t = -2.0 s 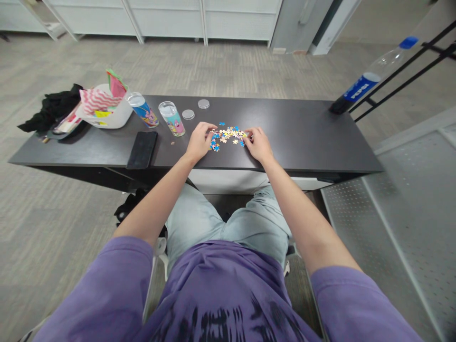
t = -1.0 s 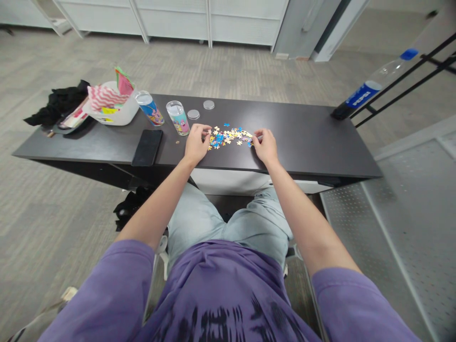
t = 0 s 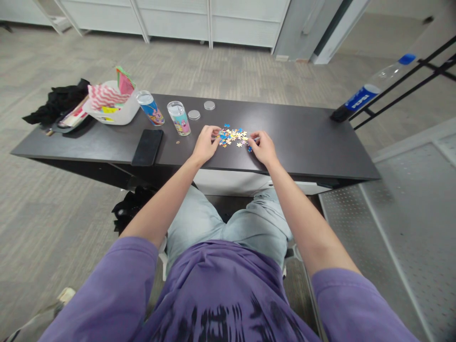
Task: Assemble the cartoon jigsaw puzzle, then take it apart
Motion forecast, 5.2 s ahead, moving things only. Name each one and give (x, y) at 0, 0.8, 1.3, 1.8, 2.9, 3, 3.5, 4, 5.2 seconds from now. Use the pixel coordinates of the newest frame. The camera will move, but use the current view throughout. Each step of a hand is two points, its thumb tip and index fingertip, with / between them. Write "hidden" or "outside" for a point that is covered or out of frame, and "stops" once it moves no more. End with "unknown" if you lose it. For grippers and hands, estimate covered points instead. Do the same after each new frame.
pile of jigsaw puzzle pieces: (233, 136) (242, 134) (247, 130) stops
blue patterned puzzle piece: hidden hidden hidden hidden (249, 145) (248, 144) (233, 151) (233, 151) (220, 147)
pink and white puzzle piece: hidden hidden hidden hidden hidden hidden (248, 141) (237, 146) (270, 146)
left hand: (218, 140)/(220, 131) (254, 143)/(235, 123) (247, 125)/(236, 117) (241, 139)/(243, 132) (228, 150)/(225, 149) (228, 148)/(224, 147) (227, 146)/(223, 144) (236, 146)/(232, 144) (220, 144)/(221, 139)
right hand: (247, 141)/(247, 139) (256, 127)/(257, 130) (262, 126)/(257, 130) (262, 131)/(257, 129) (246, 139)/(248, 141) (243, 139)/(246, 141) (239, 140)/(241, 141) (233, 147)/(236, 149) (272, 146)/(271, 145)

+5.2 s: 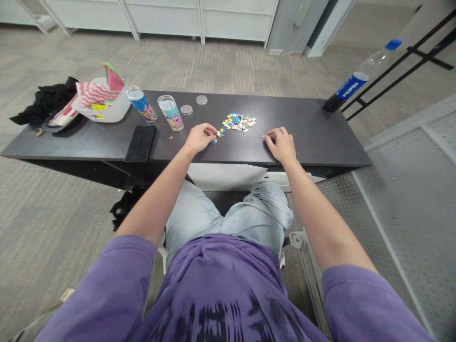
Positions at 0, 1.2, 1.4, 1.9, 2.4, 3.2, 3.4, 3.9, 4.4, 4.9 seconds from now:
pink puzzle piece: hidden (234, 140) (234, 140) (234, 140) (260, 136) (264, 135) hidden hidden hidden hidden
teal puzzle piece: hidden hidden hidden hidden hidden hidden (244, 131) (243, 134) (235, 141) (226, 142)
left hand: (214, 138)/(215, 134) (225, 142)/(225, 138) (227, 144)/(228, 142) (226, 142)/(220, 133) (224, 141)/(218, 132) (220, 139)/(224, 133) (222, 141)/(226, 133) (223, 145)/(225, 140) (225, 146)/(225, 138) (226, 146)/(228, 141)
right hand: (266, 138)/(265, 138) (265, 137)/(265, 137) (265, 137)/(265, 137) (247, 145)/(244, 140) (260, 142)/(258, 139) (229, 139)/(225, 133) (244, 138)/(242, 131) (246, 139)/(242, 137) (242, 144)/(235, 142) (244, 140)/(243, 130)

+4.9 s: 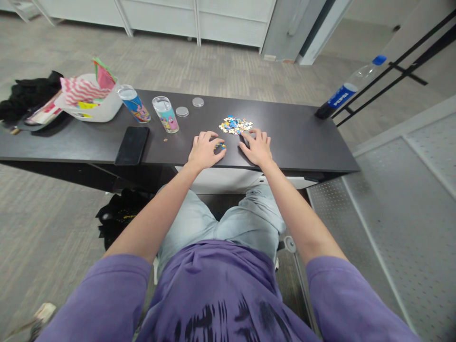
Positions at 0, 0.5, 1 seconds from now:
bright blue puzzle piece: (240, 133) (236, 142) (224, 146)
right hand: (240, 143)/(239, 134) (245, 145)/(239, 140) (251, 141)/(250, 137)

